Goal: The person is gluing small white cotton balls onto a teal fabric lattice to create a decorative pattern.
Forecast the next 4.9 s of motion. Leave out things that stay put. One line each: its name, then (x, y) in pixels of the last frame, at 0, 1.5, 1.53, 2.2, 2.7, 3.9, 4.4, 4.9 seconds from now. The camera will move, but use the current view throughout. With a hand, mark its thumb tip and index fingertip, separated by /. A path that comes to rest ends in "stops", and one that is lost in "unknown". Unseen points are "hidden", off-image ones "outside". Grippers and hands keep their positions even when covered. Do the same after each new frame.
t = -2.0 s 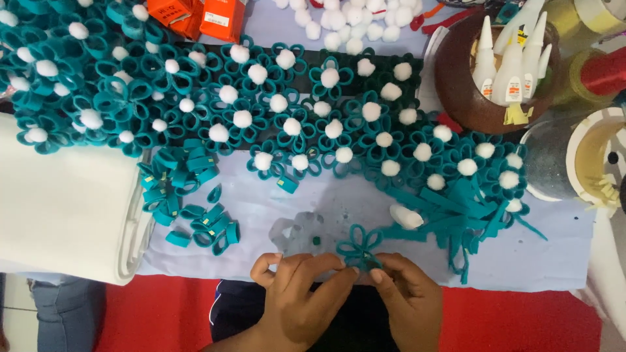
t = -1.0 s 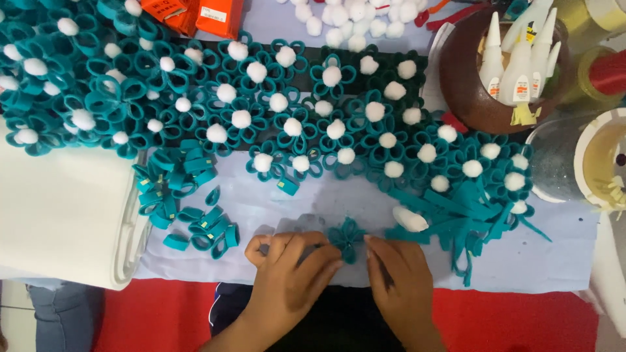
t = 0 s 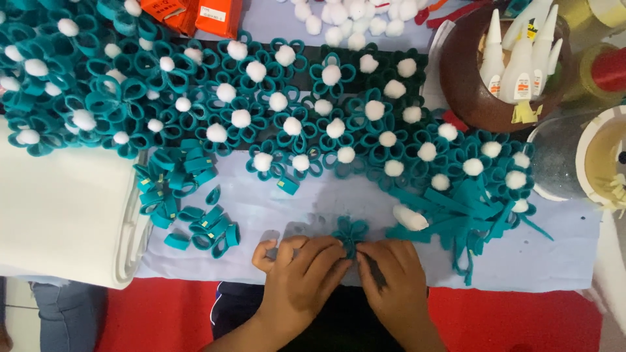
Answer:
left hand: (348, 260)/(342, 252) (351, 262)/(327, 263) (351, 265)/(324, 262) (348, 259)/(329, 235) (331, 255)/(333, 222) (347, 263)/(331, 227) (343, 254)/(334, 228) (341, 252)/(333, 226)
right hand: (360, 257)/(359, 248) (372, 255)/(370, 242) (372, 255)/(371, 242) (383, 256)/(380, 243) (382, 257)/(378, 243) (355, 261)/(360, 252) (360, 259)/(362, 245) (364, 262)/(367, 247)

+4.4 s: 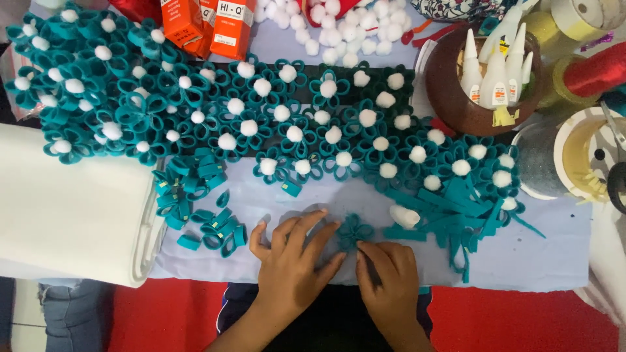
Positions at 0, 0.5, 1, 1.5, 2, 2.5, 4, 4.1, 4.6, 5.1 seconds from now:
left hand: (343, 249)/(334, 224) (341, 248)/(332, 223) (335, 253)/(336, 231) (320, 229)/(343, 221) (324, 233)/(346, 222) (335, 247)/(340, 225) (331, 247)/(328, 237) (330, 246)/(327, 240) (325, 244)/(325, 244) (327, 249)/(327, 242)
right hand: (359, 257)/(361, 242) (363, 258)/(365, 243) (374, 258)/(374, 249) (375, 255)/(375, 245) (374, 256)/(374, 245) (375, 255)/(373, 246) outside outside outside (393, 158)/(382, 138)

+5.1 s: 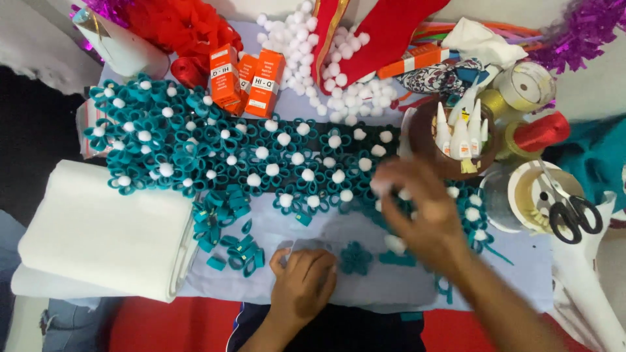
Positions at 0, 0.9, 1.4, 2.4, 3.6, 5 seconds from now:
white cotton ball: (379, 186) (367, 291) (359, 292) (356, 252) (357, 257) (368, 273)
white glue bottle: (395, 243) (395, 243) (395, 243) (395, 243) (395, 243) (439, 282)
left hand: (333, 268)/(333, 262) (369, 298)/(369, 275) (360, 295)/(357, 286) (353, 263)/(351, 250) (360, 270)/(357, 245) (363, 272)/(366, 265)
right hand: (383, 196)/(376, 183) (377, 297)/(373, 284) (362, 306)/(365, 279) (384, 287)/(379, 277) (389, 262)/(416, 238) (443, 291)/(435, 274)

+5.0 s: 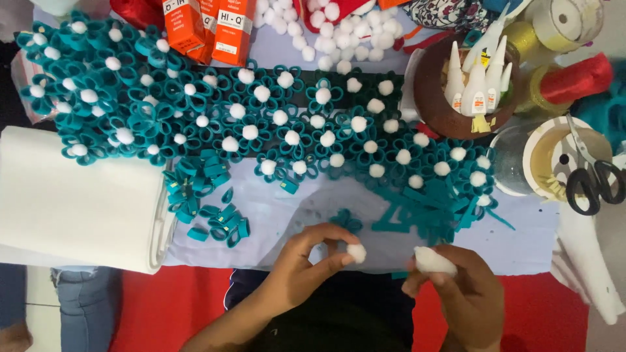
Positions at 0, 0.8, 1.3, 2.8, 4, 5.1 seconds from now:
white glue bottle: (433, 261) (428, 274) (430, 275) (420, 274) (430, 247) (423, 248)
left hand: (350, 254)/(355, 243) (361, 259)/(365, 246) (359, 261)/(363, 246) (356, 261)/(360, 247) (337, 233)/(350, 225) (350, 236)/(356, 228)
right hand: (436, 272)/(429, 252) (434, 273)/(437, 264) (434, 279)/(435, 270) (424, 277)/(428, 276) (445, 246)/(438, 242) (430, 250)/(419, 244)

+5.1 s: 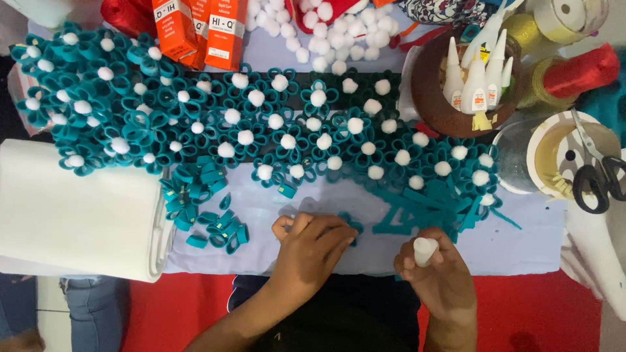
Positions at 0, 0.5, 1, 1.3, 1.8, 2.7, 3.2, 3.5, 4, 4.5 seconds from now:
teal felt flower: (348, 228) (348, 228) (348, 228) (348, 228) (348, 228) (324, 177) (298, 113) (291, 116) stops
white cotton ball: hidden (347, 232) (347, 232) (349, 231) (345, 232) (325, 175) (298, 112) (291, 114) stops
white glue bottle: (424, 250) (427, 249) (420, 234) (404, 220) (391, 205) stops
left hand: (350, 239)/(355, 231) (353, 245)/(353, 219) (344, 242)/(347, 225) (348, 237)/(351, 226) (329, 252)/(331, 240) (311, 202)/(311, 187) (286, 136)/(287, 134) (290, 146)/(289, 137) (245, 219)/(241, 223) (235, 243)/(222, 226)
right hand: (432, 252)/(420, 246) (433, 244)/(422, 248) (410, 244)/(412, 229) (403, 228)/(405, 220) (384, 215)/(399, 204) (378, 216)/(394, 203) (379, 216)/(394, 203) (379, 217)/(394, 204) (384, 216)/(395, 209) (382, 221)/(407, 202)

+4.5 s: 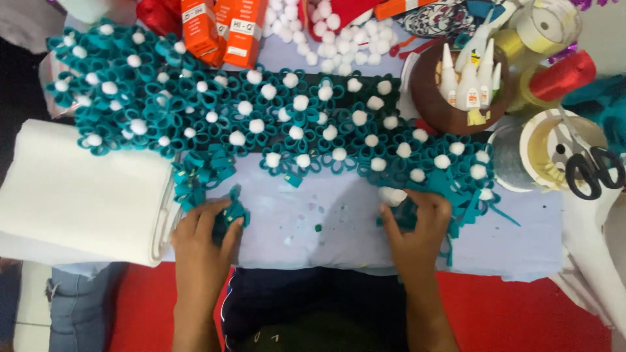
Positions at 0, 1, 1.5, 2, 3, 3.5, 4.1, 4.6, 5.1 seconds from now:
bunch of teal felt loops: (230, 213) (294, 213) (323, 225) (337, 231) (350, 207) stops
teal felt loop: hidden hidden hidden (314, 241) (337, 268) (344, 280) (346, 285) stops
left hand: (240, 222)/(229, 205) (278, 234)/(273, 219) (304, 238)/(306, 219) (317, 248)/(319, 234) (331, 263)/(345, 274) (335, 273)/(350, 283) (345, 286)/(350, 279) (352, 290)/(348, 287) (351, 290)/(347, 283)
right hand: (384, 208)/(409, 190) (308, 231)/(306, 208) (336, 237)/(336, 233) (345, 245)/(344, 242) (345, 276)/(350, 259) (343, 290)/(348, 276) (367, 287)/(360, 266) (363, 289)/(359, 283) (372, 292)/(367, 282)

